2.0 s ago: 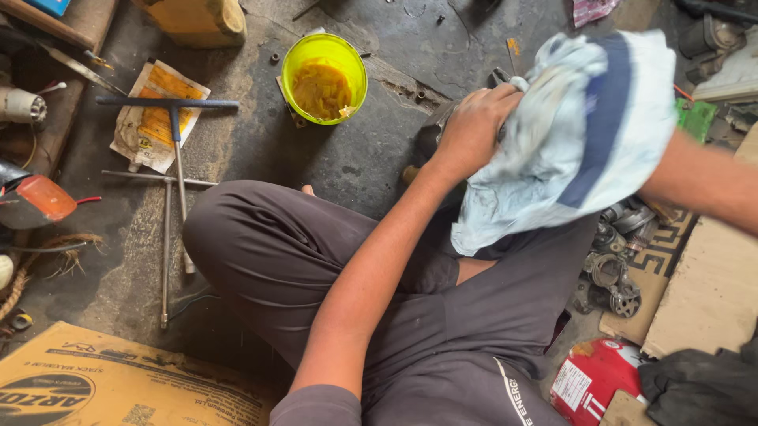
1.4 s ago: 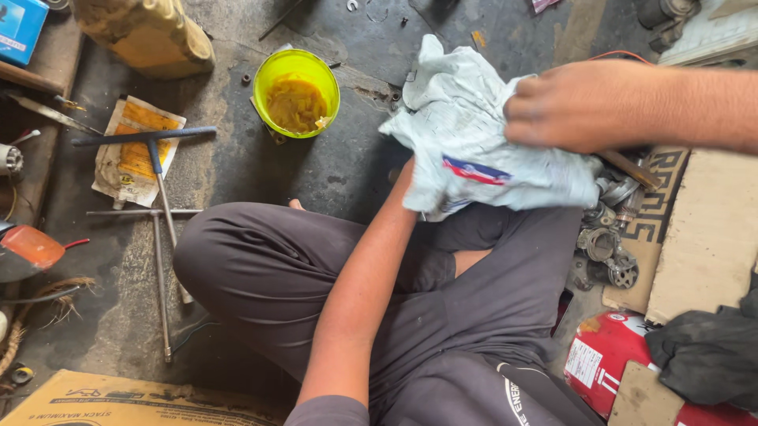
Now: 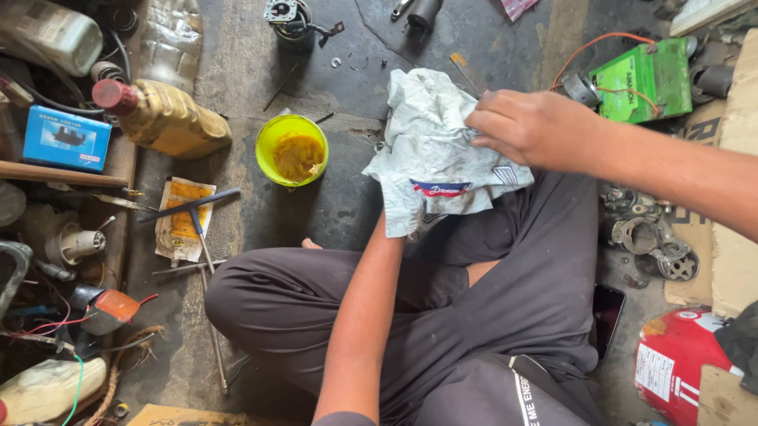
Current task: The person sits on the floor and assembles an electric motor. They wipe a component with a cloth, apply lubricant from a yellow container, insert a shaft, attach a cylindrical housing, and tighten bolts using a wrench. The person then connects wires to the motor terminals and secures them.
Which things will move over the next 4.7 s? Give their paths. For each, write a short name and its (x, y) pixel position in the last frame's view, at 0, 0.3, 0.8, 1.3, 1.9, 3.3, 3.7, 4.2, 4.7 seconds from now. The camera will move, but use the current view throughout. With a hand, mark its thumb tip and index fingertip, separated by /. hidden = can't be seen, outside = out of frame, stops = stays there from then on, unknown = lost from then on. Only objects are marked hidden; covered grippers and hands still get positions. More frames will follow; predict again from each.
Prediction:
light blue cloth: (436, 151) (426, 150) (628, 80) (638, 121) (653, 119) stops
small amber oil bottle: (408, 213) (408, 213) (408, 213) (426, 209) (374, 116) (369, 107) stops
round translucent yellow lid: hidden hidden (511, 177) (511, 177) (496, 179) (525, 114) stops
black solenoid with green label: hidden hidden hidden hidden hidden outside outside (532, 191) (527, 324)
left hand: (431, 178)/(421, 145) (423, 180)/(415, 142) (474, 167)/(451, 111) (436, 215)/(426, 190) (376, 108)/(370, 94) (287, 294)/(236, 267) (281, 255)/(249, 247) (545, 246)/(509, 193) (538, 346)/(531, 300)
right hand: (477, 148)/(472, 123) (463, 124)/(476, 120) (624, 74)/(640, 72) (646, 129)/(677, 115) (487, 191)/(483, 145) outside outside (514, 223)/(530, 180) (557, 338)/(542, 300)

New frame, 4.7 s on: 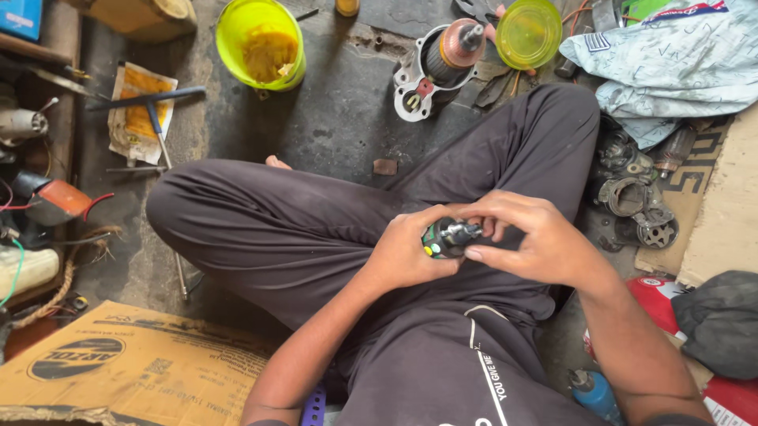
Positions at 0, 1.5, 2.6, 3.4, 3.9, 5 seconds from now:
yellow grease tub: (261, 44) (261, 44) (261, 44) (250, 61) (248, 66) (246, 66)
black solenoid with green label: (448, 237) (408, 178) (341, 108) (339, 163) stops
small metal plunger: hidden (422, 216) (424, 173) (248, 43) (256, 46) (256, 58)
left hand: (456, 261)/(461, 217) (411, 173)/(417, 152) (358, 111)/(350, 89) (268, 94)/(261, 94) (259, 97)/(266, 89) (258, 88)/(271, 80)
right hand: (473, 253)/(467, 215) (406, 204)/(403, 166) (414, 171)/(408, 161) (242, 49)/(249, 37) (255, 50)/(262, 37) (254, 56)/(250, 38)

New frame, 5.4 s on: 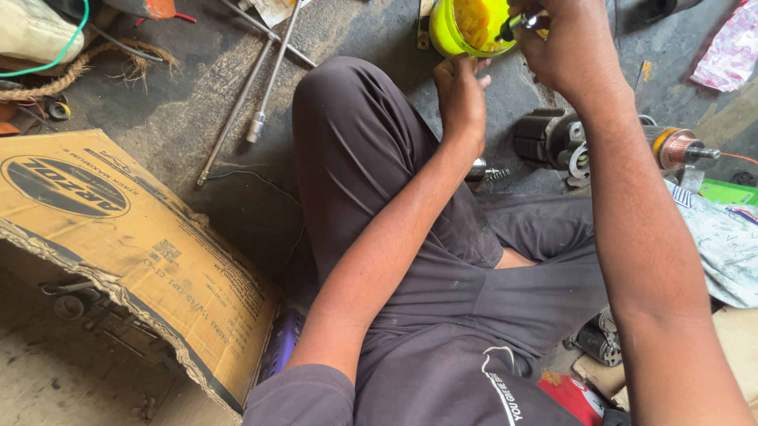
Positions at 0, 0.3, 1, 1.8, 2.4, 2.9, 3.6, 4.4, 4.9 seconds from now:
motor housing with copper armature: (592, 144) (592, 144) (592, 144) (592, 144) (614, 166) (615, 169) (618, 167) (621, 159) (627, 174)
yellow grease tub: (473, 26) (473, 27) (477, 24) (495, 28) stops
small metal plunger: (518, 26) (516, 34) (511, 44) (566, 49) (661, 236) (635, 196) (642, 188) (633, 179) (628, 199)
left hand: (468, 52)/(486, 53) (465, 53)/(484, 56) (471, 56)/(478, 56) (476, 72)/(485, 72) (593, 207)/(635, 126) (604, 212)/(621, 134) (604, 208)/(623, 133) (606, 202)/(623, 127) (565, 192)/(641, 135)
right hand: (527, 34)/(520, 12) (529, 43)/(513, 21) (516, 34)/(533, 9) (569, 52)/(591, 31) (647, 247)/(666, 232) (615, 205)/(633, 191) (619, 204)/(634, 184) (610, 199)/(628, 181) (637, 199)/(598, 191)

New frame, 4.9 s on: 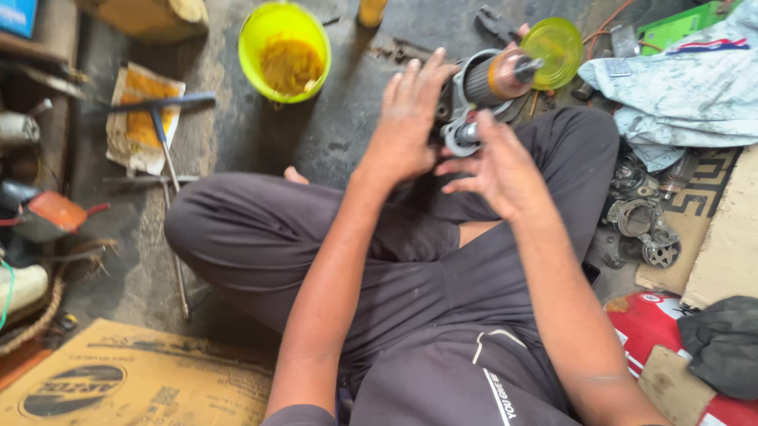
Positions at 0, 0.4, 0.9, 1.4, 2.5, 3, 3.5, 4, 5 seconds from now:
small metal plunger: (469, 134) (498, 138) (495, 139) (489, 135) (486, 136) (497, 126) (497, 126) (498, 137) (484, 138)
metal coil spring: (406, 161) (406, 161) (406, 161) (406, 161) (406, 161) (406, 161) (452, 161) (525, 162) (509, 137)
left hand: (441, 146)/(448, 63) (442, 135)/(446, 64) (459, 131)/(467, 46) (457, 131)/(463, 48) (455, 133)/(460, 51) (456, 132)/(460, 50) (443, 126)/(442, 81) (500, 150)/(498, 119) (500, 152)/(500, 123)
right hand: (489, 119)/(465, 126) (495, 127)/(487, 115) (500, 129)/(493, 123) (492, 127)/(493, 121) (492, 136)/(490, 126) (522, 136)/(493, 124) (406, 154)/(419, 148) (515, 173)/(530, 150) (405, 200)/(388, 179)

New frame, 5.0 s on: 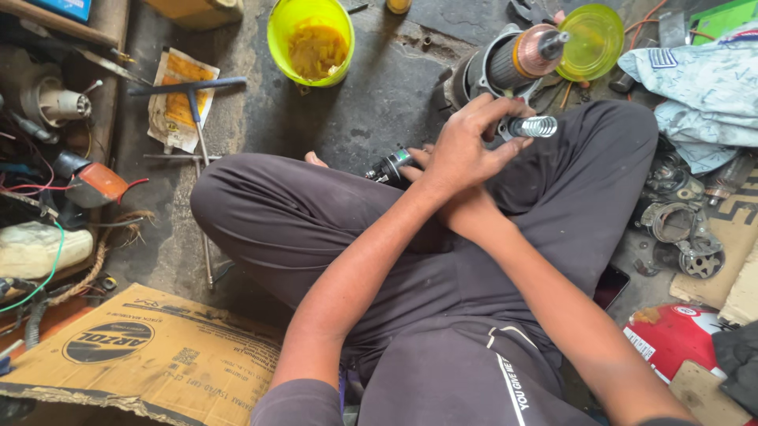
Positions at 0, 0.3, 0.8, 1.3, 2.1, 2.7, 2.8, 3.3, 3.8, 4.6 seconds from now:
black solenoid with green label: (396, 167) (398, 178) (584, 215) (618, 219) (559, 211) (541, 203) (544, 198) (540, 203) (543, 199) (561, 197)
small metal plunger: (510, 127) (514, 131) (511, 125) (533, 134) stops
metal coil spring: (538, 127) (540, 131) (536, 125) (559, 135) stops
left hand: (528, 142)/(529, 110) (528, 146)/(530, 114) (522, 143)/(524, 111) (515, 165)/(500, 120) (502, 173)/(523, 193) (488, 169)/(506, 189) (493, 177)/(509, 186) (483, 160)/(504, 184) (480, 161)/(504, 182) (496, 192)/(509, 192)
right hand: (427, 189)/(411, 167) (402, 181)/(395, 158) (586, 226)/(569, 186) (615, 223)/(621, 186) (551, 209)/(574, 186) (534, 197)/(555, 179) (535, 197)/(557, 178) (533, 200)/(561, 175) (536, 201)/(561, 177) (556, 191)/(574, 175)

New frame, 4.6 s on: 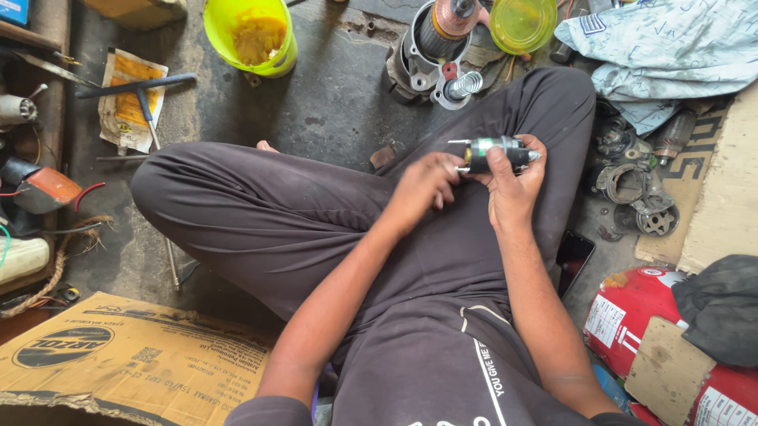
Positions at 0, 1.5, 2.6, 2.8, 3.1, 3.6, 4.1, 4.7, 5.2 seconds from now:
black solenoid with green label: (497, 155) (487, 159) (482, 159) (485, 157) (456, 177) (557, 152) (501, 85) (465, 85) (472, 82)
small metal plunger: (455, 90) (455, 90) (455, 90) (455, 90) (455, 90) (455, 90) (458, 103) (442, 100) (453, 102)
left hand: (444, 161)/(458, 163) (444, 156)/(453, 170) (432, 153)/(448, 168) (434, 157)/(449, 164) (422, 142)/(448, 154) (450, 137)/(441, 123) (471, 117)/(461, 82) (467, 118)/(431, 70) (467, 118)/(434, 97)
right hand: (496, 153)/(514, 139) (485, 154)/(505, 137) (469, 161)/(503, 138) (464, 163)/(503, 138) (439, 191)/(479, 152) (523, 179)/(597, 120) (491, 126)/(532, 46) (458, 114)/(482, 49) (463, 110)/(492, 43)

